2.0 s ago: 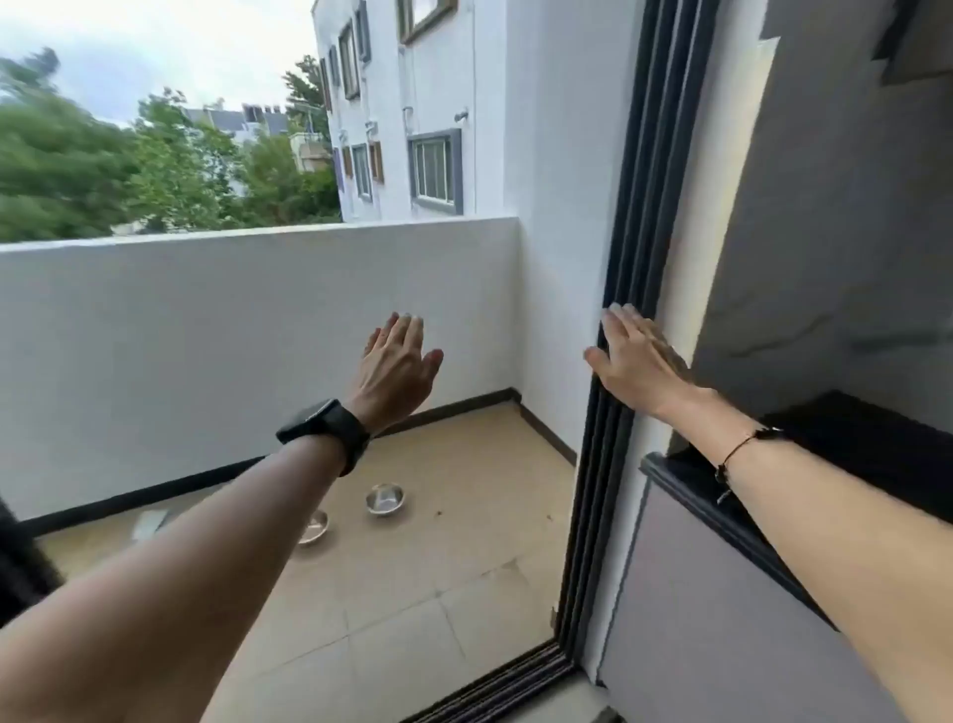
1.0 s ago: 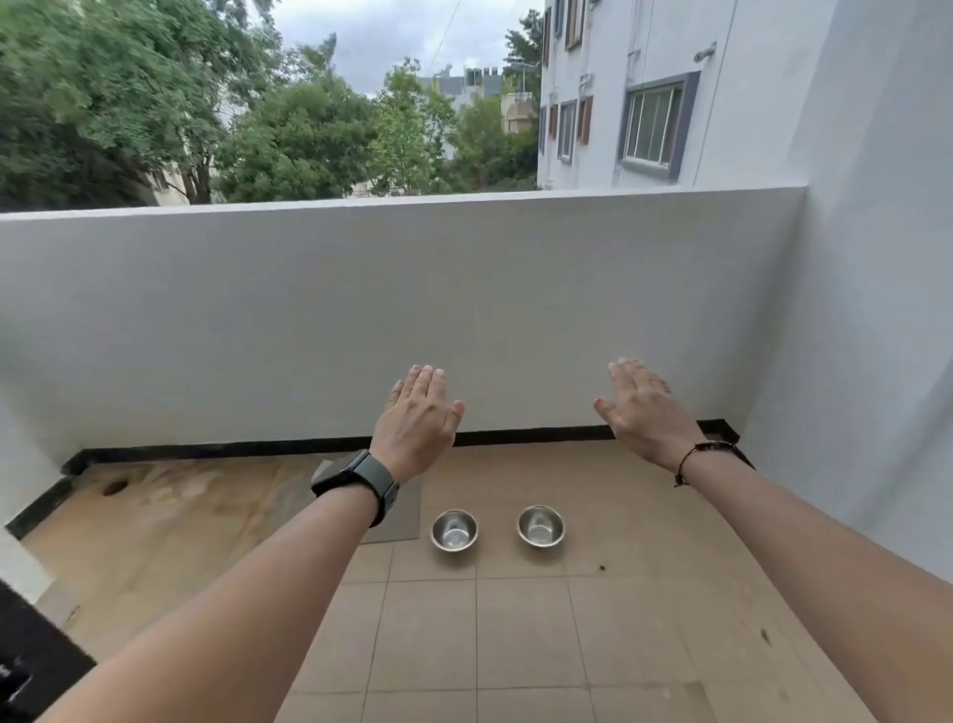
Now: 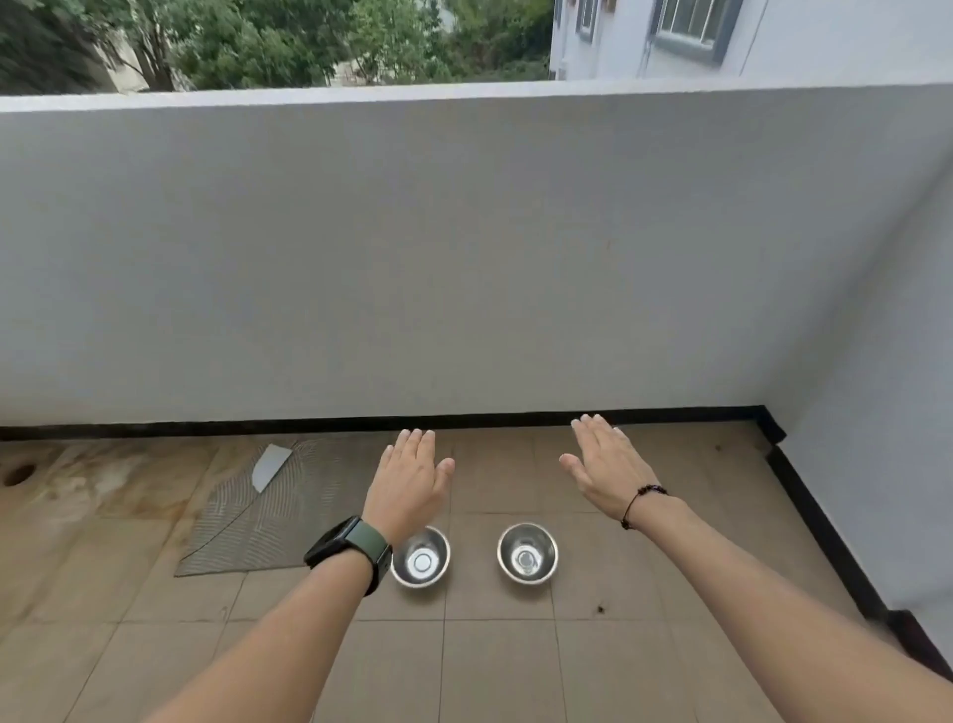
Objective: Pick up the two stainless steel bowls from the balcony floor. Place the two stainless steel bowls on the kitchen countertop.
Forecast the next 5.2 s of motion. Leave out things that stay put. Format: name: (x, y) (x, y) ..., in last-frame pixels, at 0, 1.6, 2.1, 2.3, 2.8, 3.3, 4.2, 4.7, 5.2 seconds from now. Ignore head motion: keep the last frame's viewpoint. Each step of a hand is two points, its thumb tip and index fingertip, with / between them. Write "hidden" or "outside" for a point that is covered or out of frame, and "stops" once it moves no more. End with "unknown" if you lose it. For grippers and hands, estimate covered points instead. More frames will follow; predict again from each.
stainless steel bowl: (421, 558) (421, 558) (421, 558) (421, 558) (416, 552) (475, 473) (713, 414) outside hidden
stainless steel bowl: (527, 553) (527, 553) (527, 553) (527, 553) (521, 548) (575, 499) outside hidden hidden
left hand: (445, 454)/(428, 424) (468, 527)/(457, 531) (456, 568)/(456, 580) (439, 574)/(436, 597) outside/(459, 708) (468, 496)/(465, 489) (664, 434)/(691, 404) outside unknown
right hand: (563, 450)/(575, 414) (530, 524)/(539, 518) (531, 570)/(537, 578) (533, 577)/(531, 590) (528, 581)/(527, 576) (581, 528)/(583, 523) (933, 632)/outside unknown

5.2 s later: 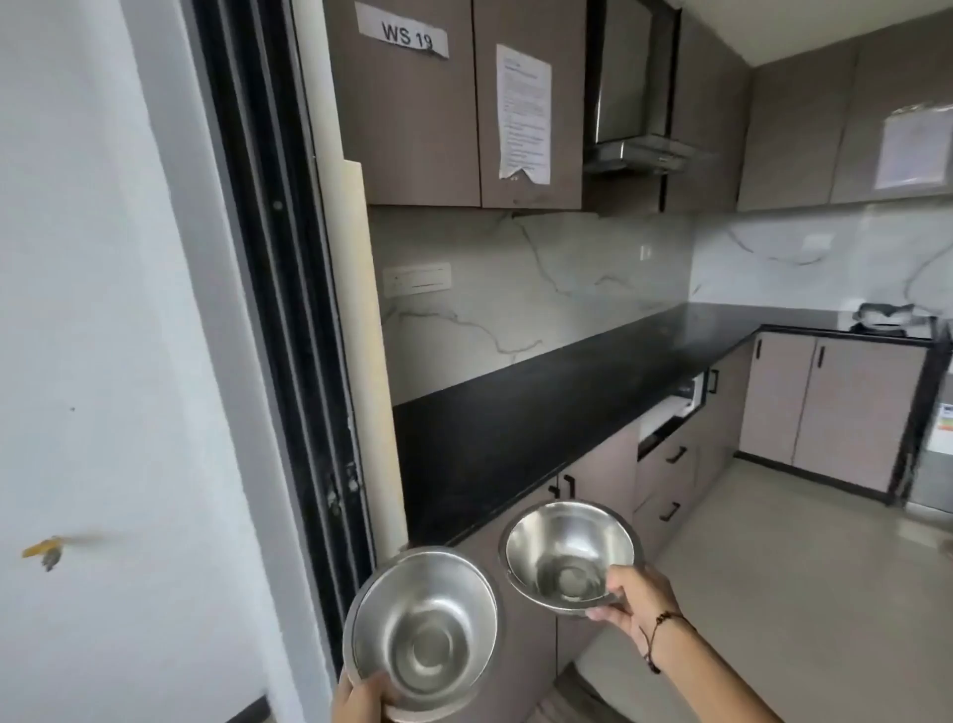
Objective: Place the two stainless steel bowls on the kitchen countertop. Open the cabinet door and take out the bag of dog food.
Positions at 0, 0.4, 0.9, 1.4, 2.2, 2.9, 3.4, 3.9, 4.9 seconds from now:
stainless steel bowl: (423, 632) (519, 538) (624, 439) (614, 371) (542, 349) (477, 373) (461, 368) (466, 373) (497, 351)
stainless steel bowl: (570, 556) (677, 533) (738, 431) (698, 365) (596, 330) (528, 350) (515, 351) (514, 353) (531, 344)
left hand: (403, 652)/(386, 620) (501, 581)/(498, 539) (605, 474)/(598, 451) (595, 402)/(582, 387) (527, 379)/(512, 377) (460, 398)/(453, 400) (448, 390)/(441, 397) (448, 395)/(443, 401) (463, 359)/(446, 354)
right hand: (607, 596)/(596, 574) (716, 581)/(706, 558) (761, 465)/(755, 452) (711, 389)/(703, 384) (601, 351)/(593, 348) (531, 372)/(526, 372) (522, 372)/(518, 371) (520, 375)/(516, 373) (524, 346)/(528, 352)

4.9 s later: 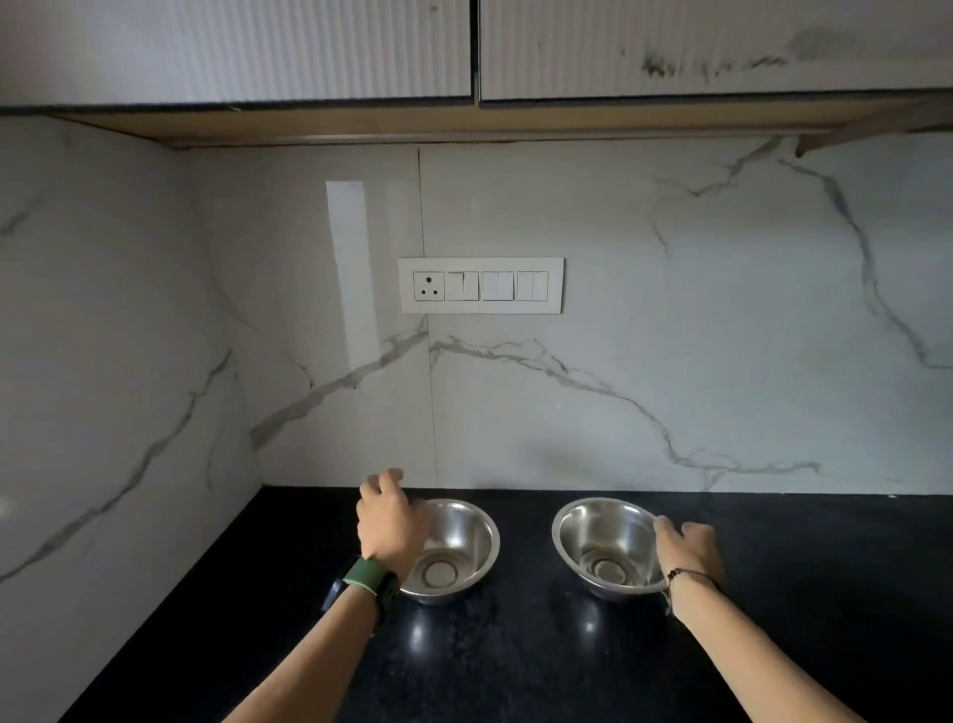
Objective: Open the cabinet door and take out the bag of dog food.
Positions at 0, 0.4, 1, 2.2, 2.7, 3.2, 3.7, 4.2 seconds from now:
taupe cabinet door with small label: (238, 48) (238, 48) outside outside hidden hidden hidden hidden
left hand: (418, 500)/(399, 470) (423, 321)/(412, 292) (399, 93)/(414, 88) outside unknown
right hand: (654, 510)/(662, 528) (573, 301)/(571, 310) (449, 102)/(443, 110) outside unknown

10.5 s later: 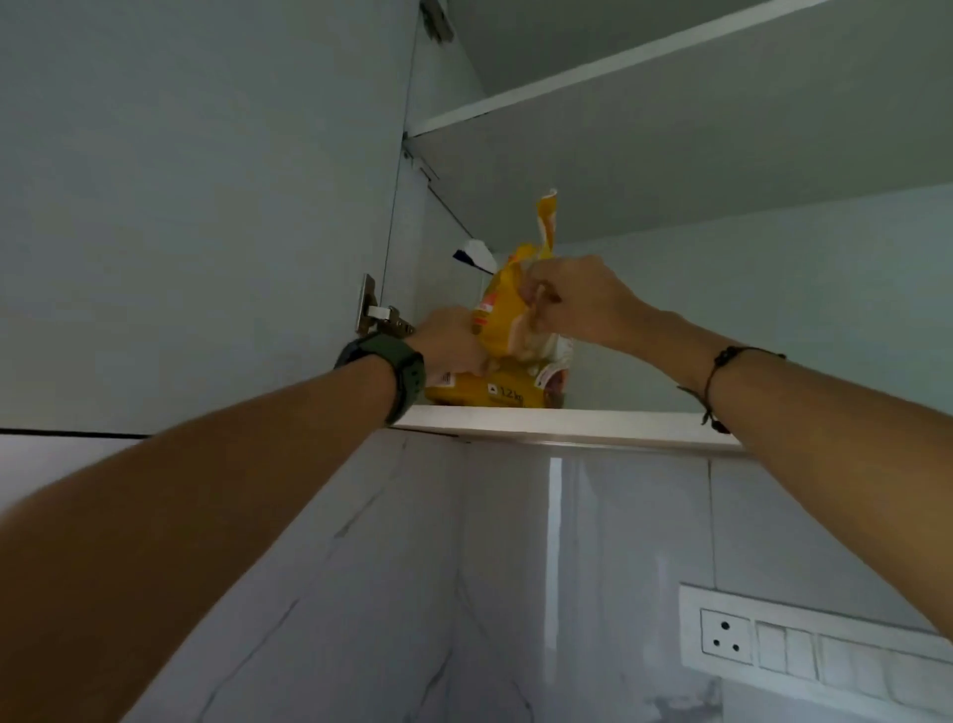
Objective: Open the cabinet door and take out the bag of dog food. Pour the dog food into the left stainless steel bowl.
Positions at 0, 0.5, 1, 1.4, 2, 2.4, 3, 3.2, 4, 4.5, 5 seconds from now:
yellow Pedigree dog food bag: (509, 328) (508, 317) (522, 299) (545, 268) (701, 311) outside hidden outside outside outside outside
left hand: (498, 367)/(492, 357) (546, 355)/(458, 313) (497, 340)/(467, 326) (489, 341)/(476, 315) (596, 417)/(589, 381) outside outside outside outside outside outside
right hand: (544, 305)/(531, 294) (595, 355)/(605, 347) (553, 358)/(571, 359) (618, 321)/(580, 343) (825, 392)/(778, 363) unknown

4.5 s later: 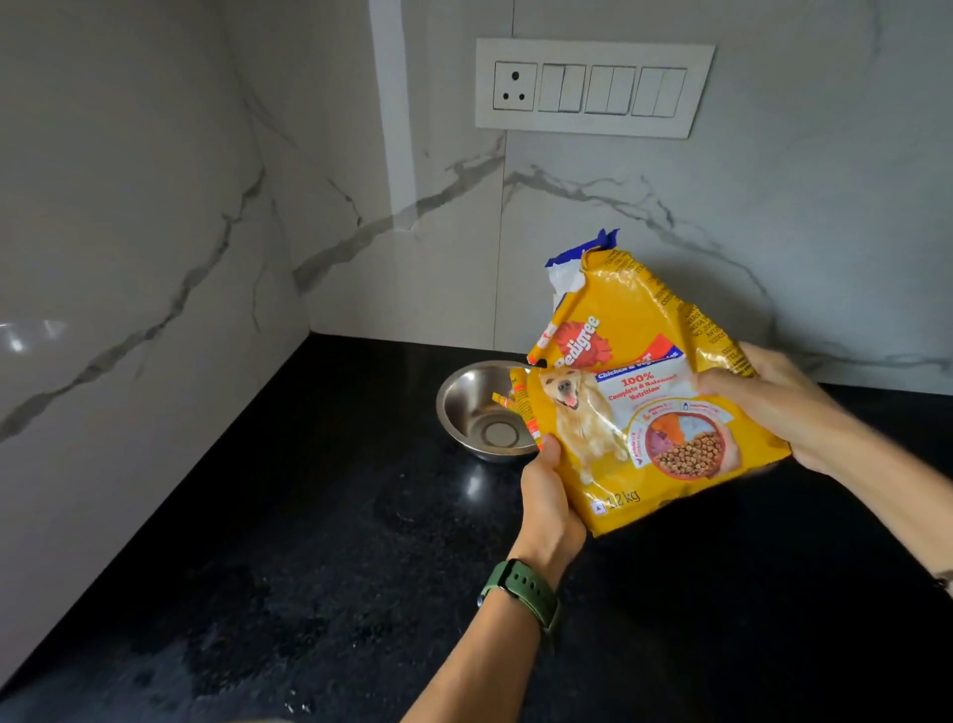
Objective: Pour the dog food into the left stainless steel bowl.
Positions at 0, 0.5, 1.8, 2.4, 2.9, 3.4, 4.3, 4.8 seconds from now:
yellow Pedigree dog food bag: (643, 391) (631, 393) (632, 383) (635, 379) (638, 377) (634, 372) (632, 374) (622, 368)
left hand: (553, 434)/(590, 423) (552, 433)/(588, 421) (554, 422)/(590, 412) (559, 416)/(598, 411) (563, 411)/(599, 406) (561, 409)/(589, 404) stops
right hand: (683, 377)/(680, 367) (677, 368)/(670, 362) (680, 356)/(672, 355) (683, 352)/(676, 354) (688, 349)/(678, 348) (682, 349)/(675, 348) (680, 346)/(675, 350) (671, 338)/(664, 339)

